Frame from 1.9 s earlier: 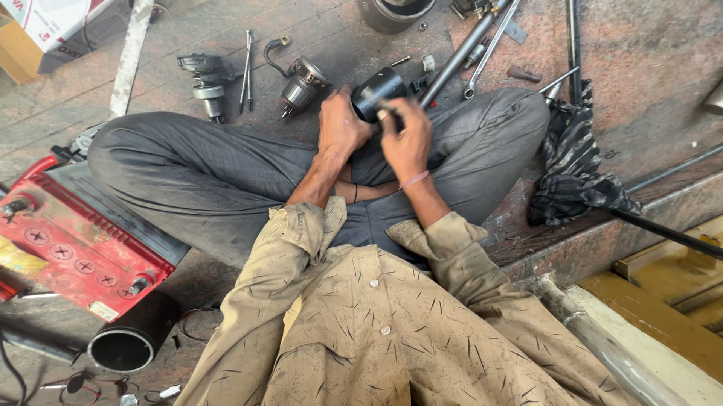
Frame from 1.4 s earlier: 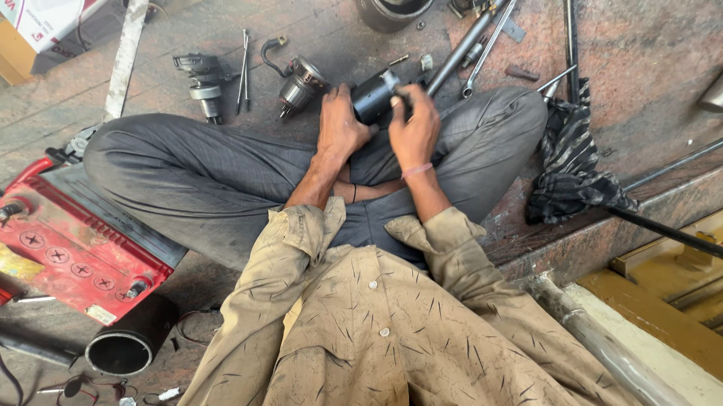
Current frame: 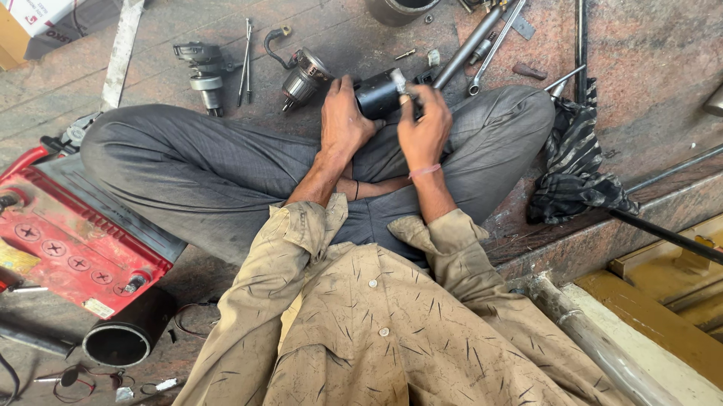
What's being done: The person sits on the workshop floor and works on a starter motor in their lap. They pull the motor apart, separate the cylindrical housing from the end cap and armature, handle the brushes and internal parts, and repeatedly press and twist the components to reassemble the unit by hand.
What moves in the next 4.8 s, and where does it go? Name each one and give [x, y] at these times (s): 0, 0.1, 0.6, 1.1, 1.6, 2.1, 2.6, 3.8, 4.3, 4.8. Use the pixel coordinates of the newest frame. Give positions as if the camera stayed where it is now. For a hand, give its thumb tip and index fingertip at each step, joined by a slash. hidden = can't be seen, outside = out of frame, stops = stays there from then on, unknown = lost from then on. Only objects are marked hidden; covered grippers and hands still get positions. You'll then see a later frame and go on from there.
small hand brush with pale bristles: [403, 89] [377, 105] [391, 93] [382, 102] [396, 97] [379, 106] [400, 97] [393, 98] [382, 102] [376, 103]
left hand: [380, 123]/[354, 88] [377, 114]/[353, 76] [376, 118]/[353, 77] [373, 118]/[350, 73] [367, 122]/[356, 87] [376, 119]/[361, 83] [368, 124]/[361, 84] [370, 119]/[364, 79] [368, 114]/[360, 84] [368, 114]/[357, 85]
right hand: [396, 105]/[399, 97] [387, 109]/[387, 98] [391, 107]/[392, 97] [390, 109]/[392, 100] [395, 108]/[398, 101] [389, 111]/[392, 102] [395, 109]/[400, 102] [393, 111]/[396, 102] [388, 110]/[393, 101] [382, 112]/[386, 104]

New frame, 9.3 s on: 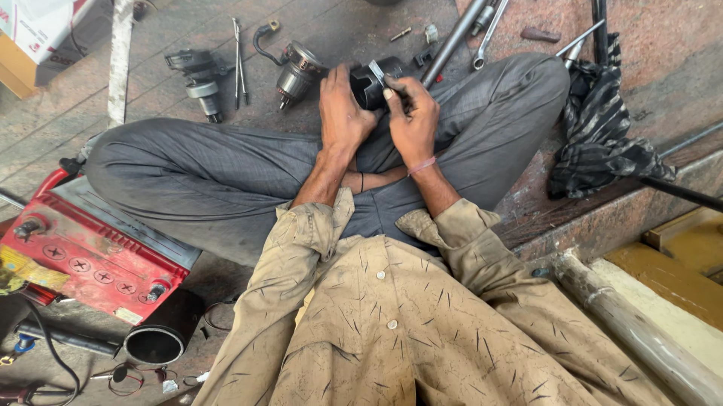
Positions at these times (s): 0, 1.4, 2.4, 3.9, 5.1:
small hand brush with pale bristles: [383, 81] [375, 87] [383, 85] [378, 87] [371, 91]

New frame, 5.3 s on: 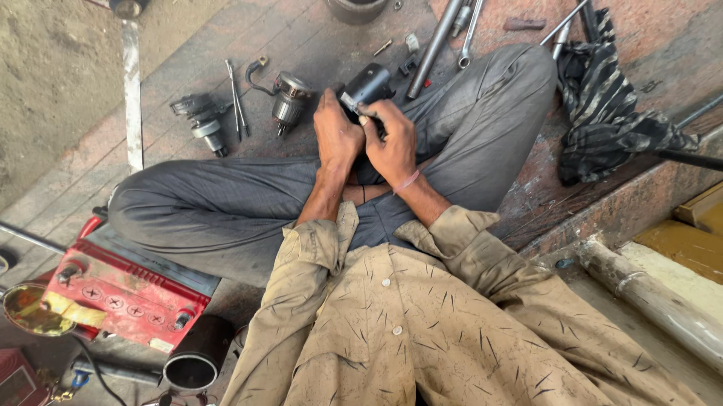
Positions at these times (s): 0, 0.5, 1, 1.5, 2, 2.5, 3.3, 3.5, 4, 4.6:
small hand brush with pale bristles: [357, 109] [374, 95] [377, 93] [366, 96] [375, 86] [370, 93] [381, 81] [364, 102] [380, 81] [372, 91]
right hand: [368, 113]/[370, 107] [374, 108]/[378, 102] [379, 106]/[383, 100] [376, 105]/[376, 99] [379, 101]/[380, 94] [375, 100]/[377, 93] [383, 98]/[386, 90] [375, 103]/[375, 95] [384, 95]/[384, 88] [380, 98]/[381, 90]

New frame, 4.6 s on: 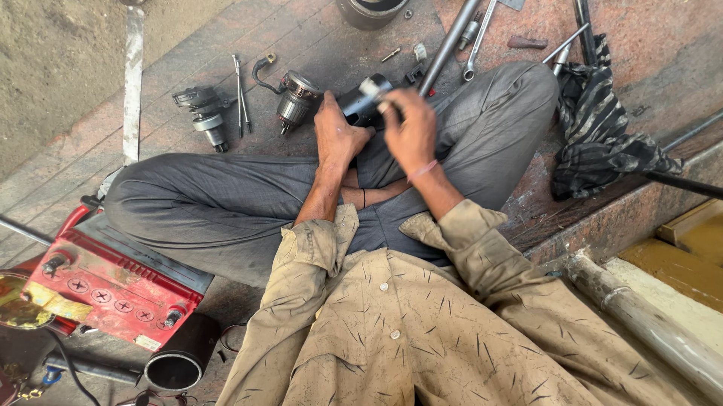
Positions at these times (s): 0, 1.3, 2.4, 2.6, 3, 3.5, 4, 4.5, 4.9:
small hand brush with pale bristles: [377, 96] [359, 111] [363, 113] [400, 89] [398, 89] [386, 95] [359, 116] [389, 94] [398, 88]
left hand: [369, 125]/[337, 98] [362, 122]/[343, 89] [367, 119]/[349, 82] [371, 129]/[348, 89] [370, 126]/[344, 90] [371, 124]/[340, 89] [365, 121]/[343, 85] [372, 123]/[346, 91] [376, 127]/[350, 91]
right hand: [385, 104]/[386, 96] [376, 116]/[377, 107] [376, 117]/[377, 108] [395, 101]/[398, 96] [393, 103]/[396, 95] [386, 108]/[388, 100] [376, 119]/[373, 109] [389, 107]/[392, 100] [392, 104]/[393, 98]

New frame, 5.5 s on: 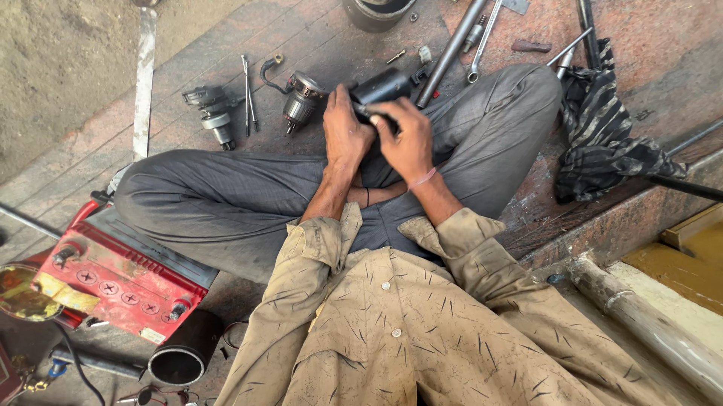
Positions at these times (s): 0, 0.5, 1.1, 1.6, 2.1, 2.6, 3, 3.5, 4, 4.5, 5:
small hand brush with pale bristles: [367, 113] [371, 111] [403, 87] [368, 116] [405, 88] [378, 112] [371, 118] [409, 91] [382, 108] [376, 113] [404, 94]
left hand: [370, 113]/[352, 85] [377, 114]/[352, 82] [380, 127]/[343, 91] [372, 117]/[348, 85] [382, 129]/[355, 95] [374, 126]/[357, 91] [369, 123]/[356, 92] [386, 134]/[359, 91] [373, 129]/[353, 82] [374, 123]/[355, 88] [378, 132]/[353, 92]
right hand: [374, 122]/[371, 111] [380, 116]/[379, 106] [397, 100]/[400, 94] [383, 113]/[385, 105] [398, 104]/[400, 96] [388, 115]/[390, 108] [385, 117]/[388, 111] [402, 103]/[404, 95] [389, 115]/[389, 107] [388, 117]/[388, 106] [399, 108]/[400, 102]

